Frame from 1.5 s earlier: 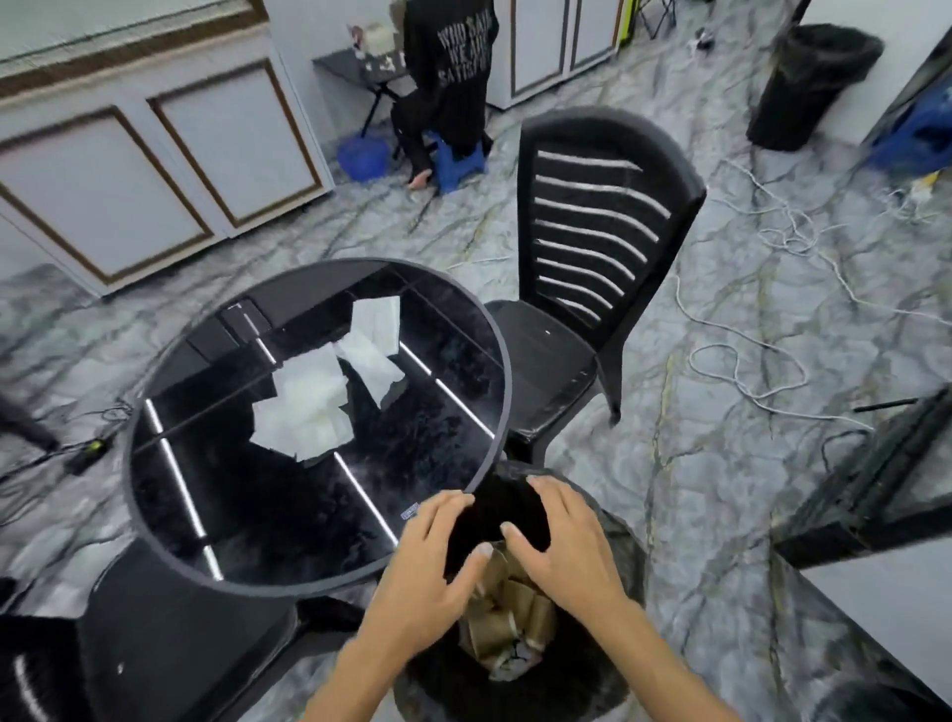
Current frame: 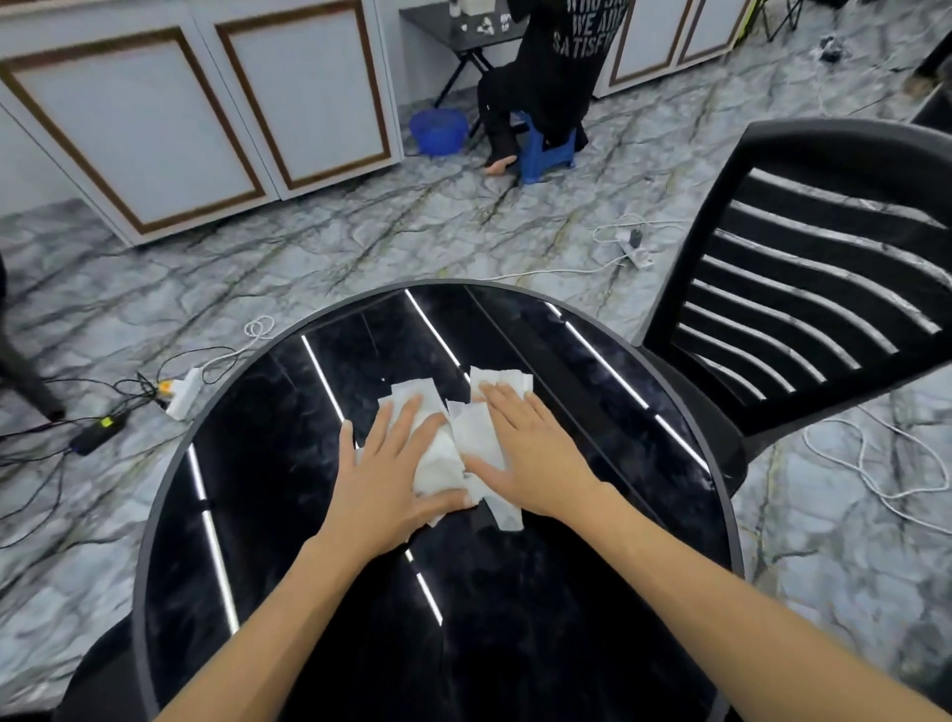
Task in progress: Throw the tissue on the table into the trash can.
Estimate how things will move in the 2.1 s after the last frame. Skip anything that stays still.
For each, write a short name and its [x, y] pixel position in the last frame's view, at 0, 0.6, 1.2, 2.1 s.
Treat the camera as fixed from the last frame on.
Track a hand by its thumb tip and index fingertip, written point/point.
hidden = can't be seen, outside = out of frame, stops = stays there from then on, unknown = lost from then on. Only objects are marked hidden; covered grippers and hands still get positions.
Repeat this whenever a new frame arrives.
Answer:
white paper tissues: [421, 442] [438, 466] [587, 639] outside
white paper tissues: [491, 439] [539, 507] outside outside
left hand: [474, 491]/[439, 407] [455, 491]/[441, 471] [552, 649]/[538, 664] outside
right hand: [465, 456]/[482, 393] [535, 480]/[532, 466] [664, 636]/[677, 640] outside

